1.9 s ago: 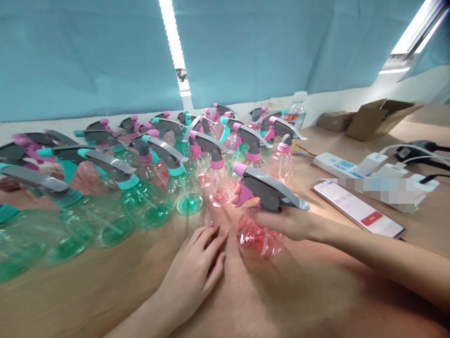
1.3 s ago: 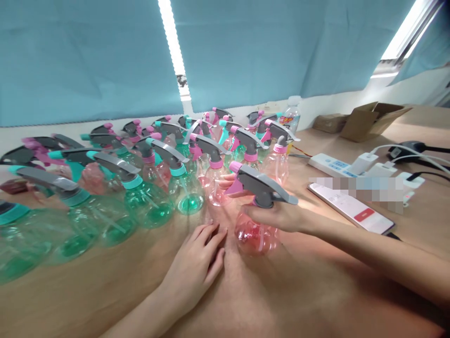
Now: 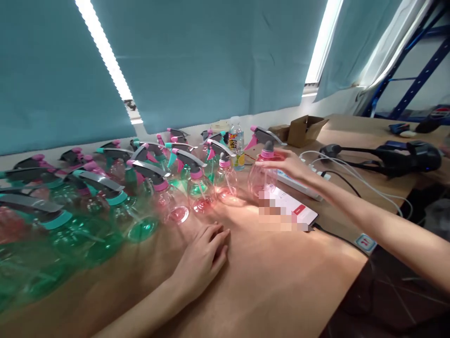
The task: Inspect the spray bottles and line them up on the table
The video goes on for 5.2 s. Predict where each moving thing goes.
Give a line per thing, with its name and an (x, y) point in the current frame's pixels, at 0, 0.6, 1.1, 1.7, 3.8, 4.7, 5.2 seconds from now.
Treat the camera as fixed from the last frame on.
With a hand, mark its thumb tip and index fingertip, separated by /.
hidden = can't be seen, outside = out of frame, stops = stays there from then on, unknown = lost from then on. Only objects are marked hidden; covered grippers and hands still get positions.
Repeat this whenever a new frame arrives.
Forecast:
pink spray bottle: (264, 171) (255, 170) (249, 170) (251, 173) stops
left hand: (223, 246)/(232, 236) (233, 231)/(240, 223) (237, 227)/(243, 220) (147, 294)/(164, 278) outside (176, 301)/(179, 257) (177, 303)/(181, 254)

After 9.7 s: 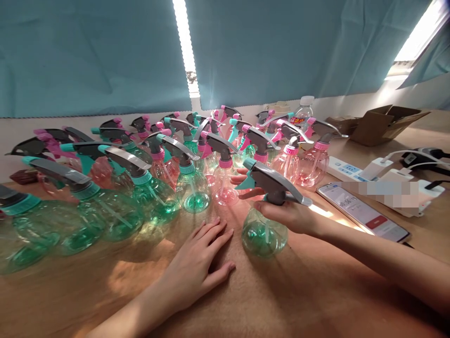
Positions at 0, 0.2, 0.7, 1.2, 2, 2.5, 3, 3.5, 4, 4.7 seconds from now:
right hand: (256, 204)/(231, 176) (256, 205)/(230, 176) (254, 205)/(231, 173) (257, 204)/(232, 177) (257, 208)/(233, 180) (257, 208)/(233, 185) (264, 209)/(254, 204) (259, 208)/(251, 205) (255, 208)/(229, 187) (256, 206)/(227, 180)

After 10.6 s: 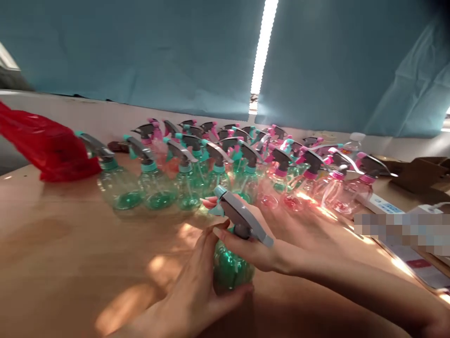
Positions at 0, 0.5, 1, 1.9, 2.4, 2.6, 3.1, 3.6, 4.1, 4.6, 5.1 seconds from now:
green spray bottle: (233, 255) (109, 261) (82, 203) (97, 193) (93, 193) stops
green spray bottle: (119, 183) (119, 183) (119, 183) (120, 191) (113, 232) (144, 262) (268, 255) (285, 234) (297, 223) stops
right hand: (219, 235)/(209, 211) (10, 313)/(45, 224) (62, 155)/(77, 142) (87, 159)/(89, 150) (44, 200)/(45, 182) (76, 243)/(76, 216) (274, 259)/(257, 218) (297, 204)/(292, 200) (300, 189)/(305, 194) (298, 194)/(293, 191) (298, 195)/(292, 189)

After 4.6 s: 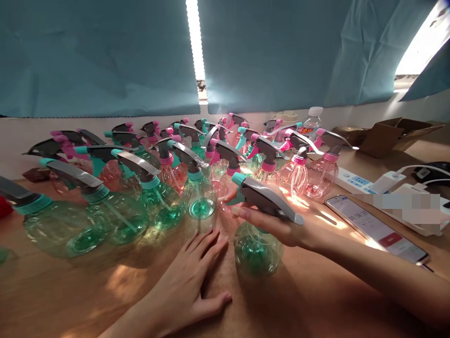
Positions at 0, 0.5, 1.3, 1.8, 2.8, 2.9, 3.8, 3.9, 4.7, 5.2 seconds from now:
right hand: (237, 214)/(234, 208) (237, 215)/(231, 206) (238, 215)/(232, 204) (236, 213)/(245, 215) (241, 220)/(233, 204) (241, 220)/(232, 202) (240, 219)/(231, 199) (241, 219)/(232, 200) (242, 210)/(249, 217) (242, 212)/(242, 214)

